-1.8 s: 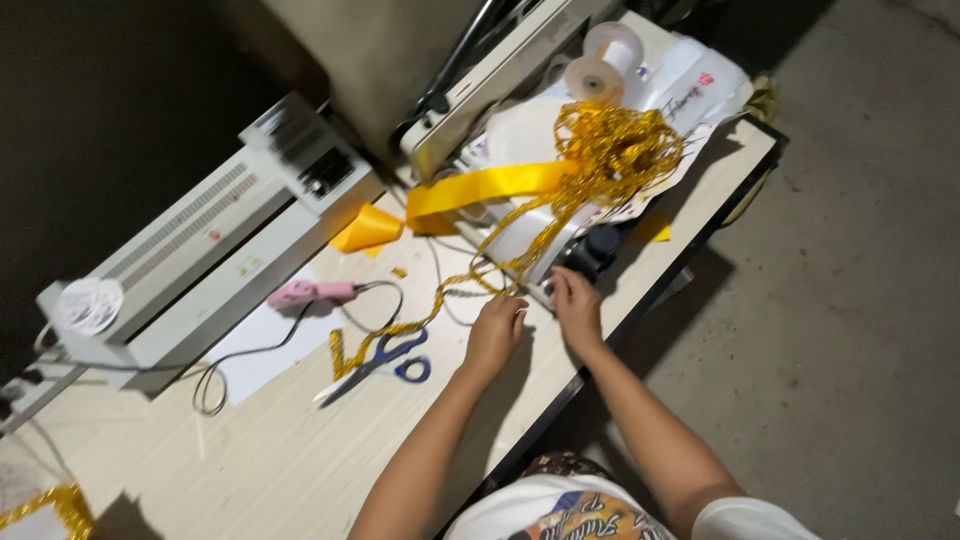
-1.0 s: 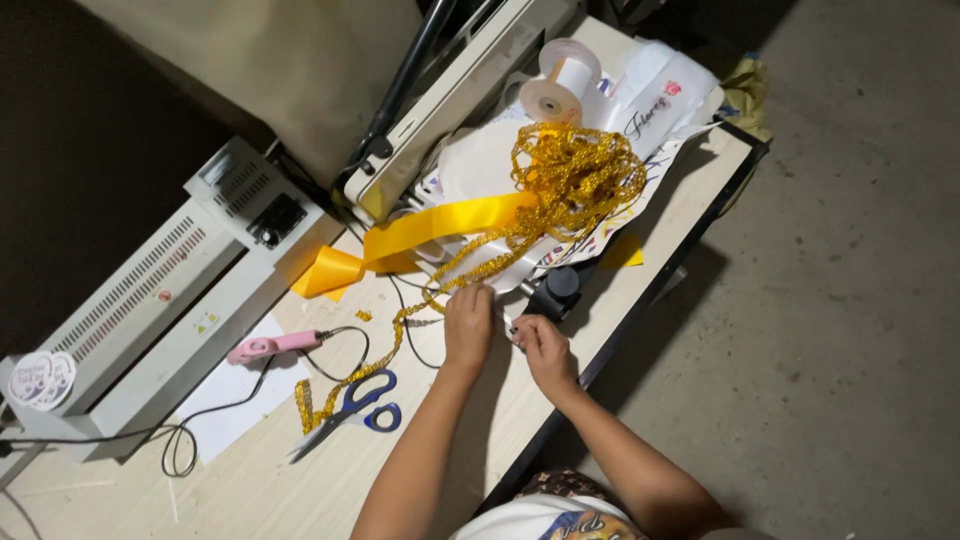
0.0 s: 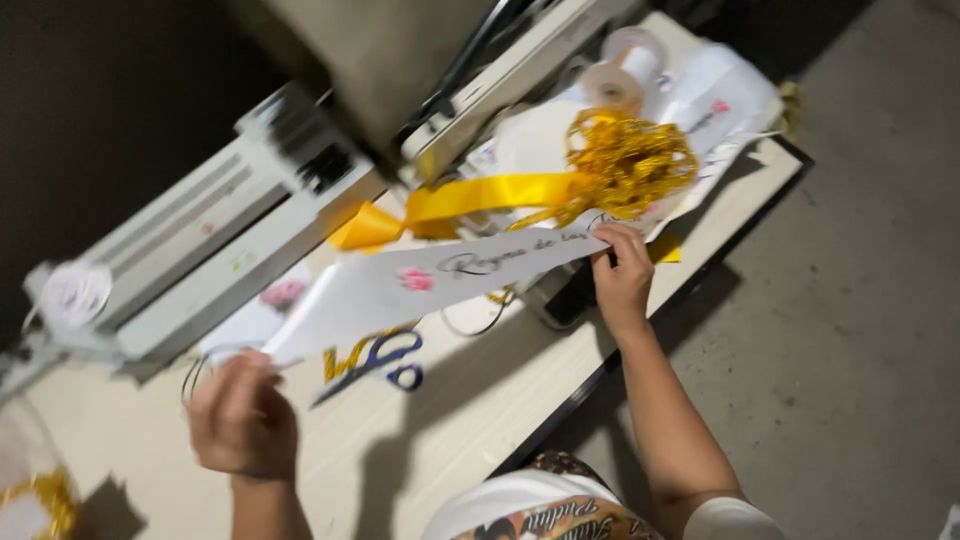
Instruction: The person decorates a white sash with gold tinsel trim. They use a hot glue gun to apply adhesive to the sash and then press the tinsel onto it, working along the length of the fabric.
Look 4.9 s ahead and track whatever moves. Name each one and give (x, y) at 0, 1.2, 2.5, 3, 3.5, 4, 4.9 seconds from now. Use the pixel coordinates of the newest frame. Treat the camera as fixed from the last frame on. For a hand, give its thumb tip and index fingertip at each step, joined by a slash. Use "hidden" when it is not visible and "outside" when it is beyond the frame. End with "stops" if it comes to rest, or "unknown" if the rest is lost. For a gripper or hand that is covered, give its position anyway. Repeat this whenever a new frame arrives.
white printed satin sash: (487, 262) (354, 384) (349, 355) (325, 331) (344, 342) (371, 368) (374, 369)
gold tinsel trim: (525, 225) (525, 225) (525, 225) (525, 225) (472, 268) (534, 352) (496, 309)
blue-handled scissors: (375, 361) (375, 361) (409, 393) (500, 342) (505, 331) stops
left hand: (259, 366)/(268, 361) outside (336, 427)/(312, 413) (275, 405)/(251, 378) (307, 433)/(303, 416) (336, 447)/(332, 431) (272, 499)/(255, 497)
right hand: (602, 248)/(599, 234) (416, 358)/(405, 331) (438, 394)/(402, 381) (527, 368)/(513, 354) (397, 349)/(376, 334) (413, 507)/(412, 499) (348, 420)/(344, 403)

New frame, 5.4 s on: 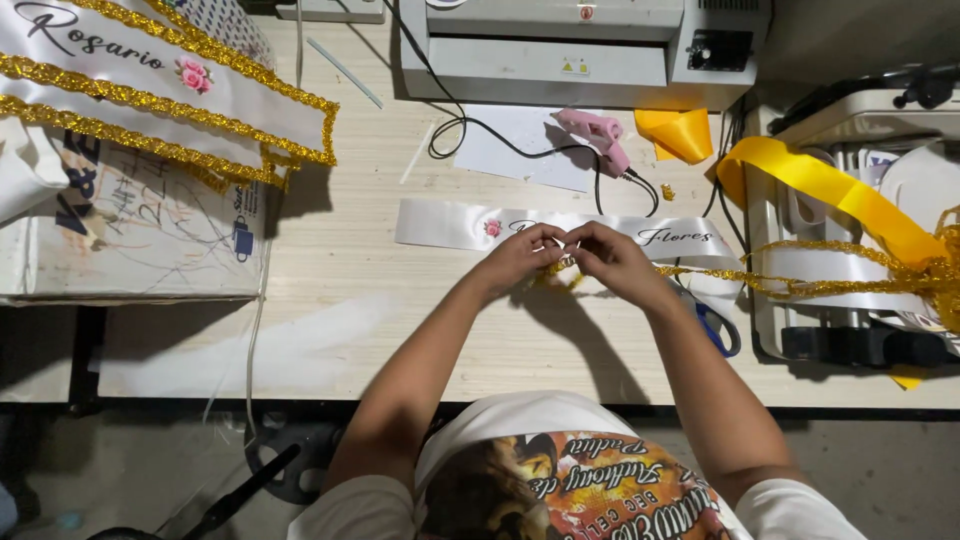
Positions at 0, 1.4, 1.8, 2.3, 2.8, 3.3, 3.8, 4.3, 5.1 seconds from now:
white printed satin sash: (615, 233) (615, 233) (615, 233) (615, 233) (615, 233) (615, 233) (615, 233) (545, 225) (509, 227)
gold tinsel trim: (675, 272) (616, 241) (569, 290) (541, 265) (534, 234) (530, 231) (440, 252) (368, 250) (368, 250)
pink hot glue gun: (597, 132) (597, 132) (597, 132) (597, 132) (569, 130) (597, 91) (483, 192) (440, 198) (427, 201)
left hand: (559, 247)/(565, 237) (510, 243)/(514, 235) (430, 274)/(438, 256) (470, 285)/(466, 262) (469, 285)/(463, 269) (471, 294)/(472, 286) (452, 282)/(455, 282) (356, 218)/(347, 214) (366, 214)/(345, 208)
right hand: (574, 252)/(568, 245) (653, 242)/(650, 232) (715, 312)/(710, 287) (609, 165)/(633, 132) (579, 145)/(579, 124) (592, 119)/(598, 95) (491, 205)/(489, 203) (444, 213)/(445, 210) (429, 216)/(434, 209)

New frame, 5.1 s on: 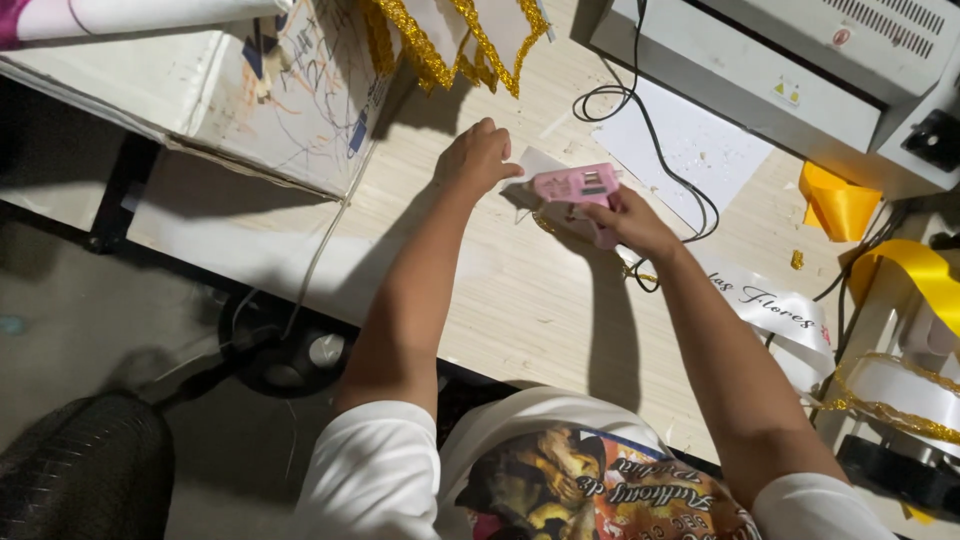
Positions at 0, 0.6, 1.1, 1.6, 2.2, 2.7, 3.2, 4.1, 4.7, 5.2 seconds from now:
white printed satin sash: (720, 285) (737, 276) (737, 276) (737, 276) (737, 276) (737, 276) (721, 245) (795, 274) (795, 274) (734, 254)
gold tinsel trim: (638, 274) (654, 278) (701, 300) (719, 320) (650, 287) (609, 285) (609, 285) (670, 291) (750, 307) (750, 307)
pink hot glue gun: (581, 187) (617, 180) (702, 158) (873, 72) (632, 136) (587, 174) (590, 174) (682, 101) (604, 150) (601, 180)
left hand: (520, 175)/(501, 158) (550, 253)/(546, 252) (599, 230)/(605, 223) (606, 207)/(611, 202) (563, 321)/(563, 304) (502, 167)/(494, 157) (531, 157)/(507, 134) (593, 287)/(595, 286) (550, 262)/(551, 252) (530, 168)/(503, 135)
right hand: (587, 209)/(586, 200) (617, 202)/(608, 215) (704, 179)/(682, 171) (868, 104)/(842, 81) (627, 159)/(620, 152) (586, 188)/(580, 182) (590, 188)/(586, 184) (675, 125)/(666, 113) (604, 168)/(596, 157) (602, 190)/(596, 188)

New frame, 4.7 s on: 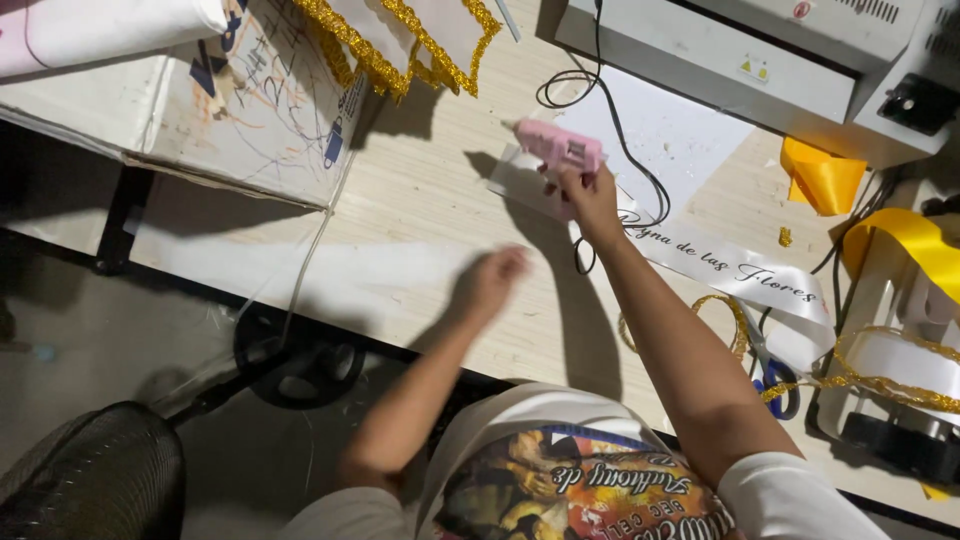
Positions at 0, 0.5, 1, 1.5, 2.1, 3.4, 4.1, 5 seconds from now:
white printed satin sash: (684, 247) (671, 242) (661, 229) (664, 236) (673, 241) (685, 247) (688, 259) (688, 259)
gold tinsel trim: (720, 303) (720, 303) (720, 303) (720, 303) (720, 303) (720, 303) (720, 303) (756, 316)
pink hot glue gun: (561, 148) (567, 179) (536, 177) (529, 176) (534, 177) (573, 196) (677, 179) (735, 172)
left hand: (522, 263)/(523, 253) (498, 172)/(469, 142) (501, 172)/(474, 137) (500, 171)/(474, 137) (501, 171)/(474, 136) (500, 170)/(475, 136) (499, 169)/(476, 142) (643, 338)/(650, 334)
right hand: (563, 166)/(556, 156) (568, 189)/(564, 187) (542, 191)/(546, 189) (535, 194)/(545, 192) (540, 194)/(551, 193) (577, 213)/(588, 216) (674, 196)/(672, 189) (727, 259)/(750, 241)

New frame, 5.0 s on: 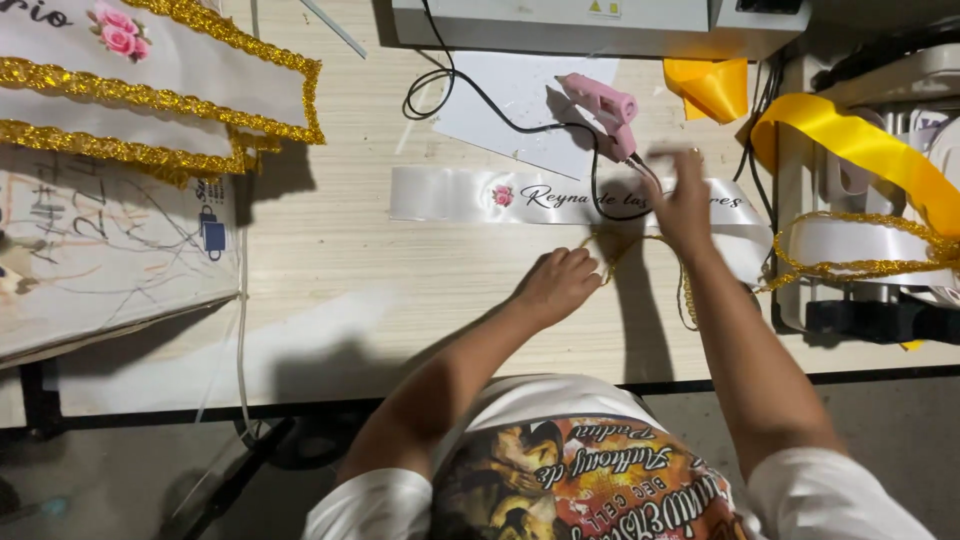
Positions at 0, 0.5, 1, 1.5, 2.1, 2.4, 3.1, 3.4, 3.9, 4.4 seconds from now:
gold tinsel trim: (660, 240) (548, 263) (588, 297) (591, 280) (559, 250) (562, 249) (554, 247) (559, 248) (564, 252) (568, 258)
left hand: (588, 288)/(592, 281) (461, 269)/(465, 261) (439, 259)/(441, 253) (394, 236)/(395, 232) (396, 208)/(393, 204) (395, 206)/(388, 201) (427, 232)/(417, 208) (427, 230)/(418, 208) (425, 234)/(428, 207) (426, 236)/(431, 210)
right hand: (638, 182)/(653, 157) (556, 266)/(557, 261) (456, 260)/(455, 266) (465, 234)/(467, 234) (467, 209)/(477, 204) (468, 209)/(476, 207) (468, 210)/(479, 207) (468, 208)/(478, 205) (470, 209)/(479, 204) (479, 205)/(482, 201)

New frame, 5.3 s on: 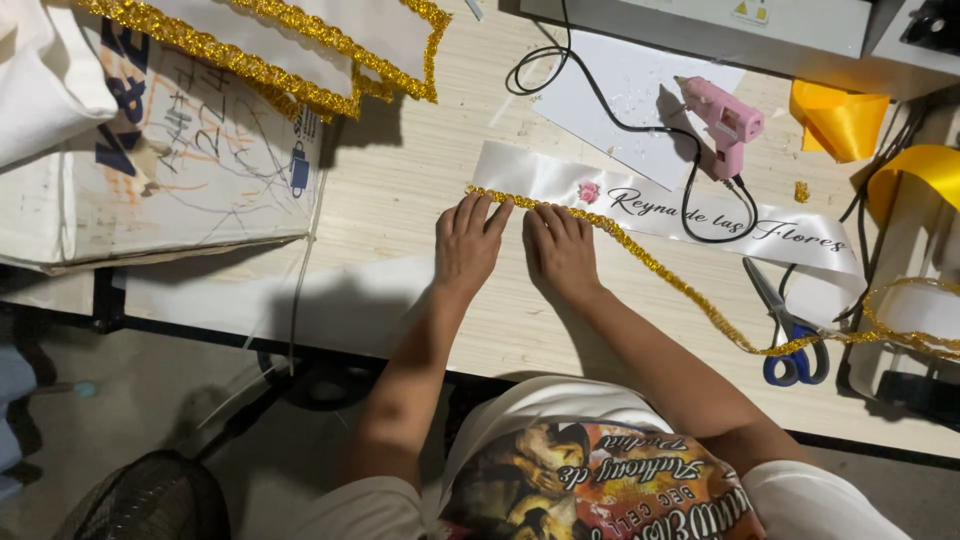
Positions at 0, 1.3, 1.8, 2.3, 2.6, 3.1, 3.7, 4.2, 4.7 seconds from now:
gold tinsel trim: (667, 278) (657, 277) (657, 277) (659, 275) (652, 277) (648, 283) (653, 285) (656, 289) (658, 292)
left hand: (498, 225)/(508, 199) (496, 226)/(498, 199) (496, 226)/(498, 201) (483, 218)/(475, 196) (496, 229)/(496, 206) stops
right hand: (532, 238)/(532, 210) (515, 244)/(524, 205) (516, 243)/(525, 203) (517, 244)/(524, 204) (513, 243)/(520, 205) (518, 246)/(519, 212) (514, 244)/(519, 211) (519, 245)/(521, 213) (514, 257)/(515, 224)

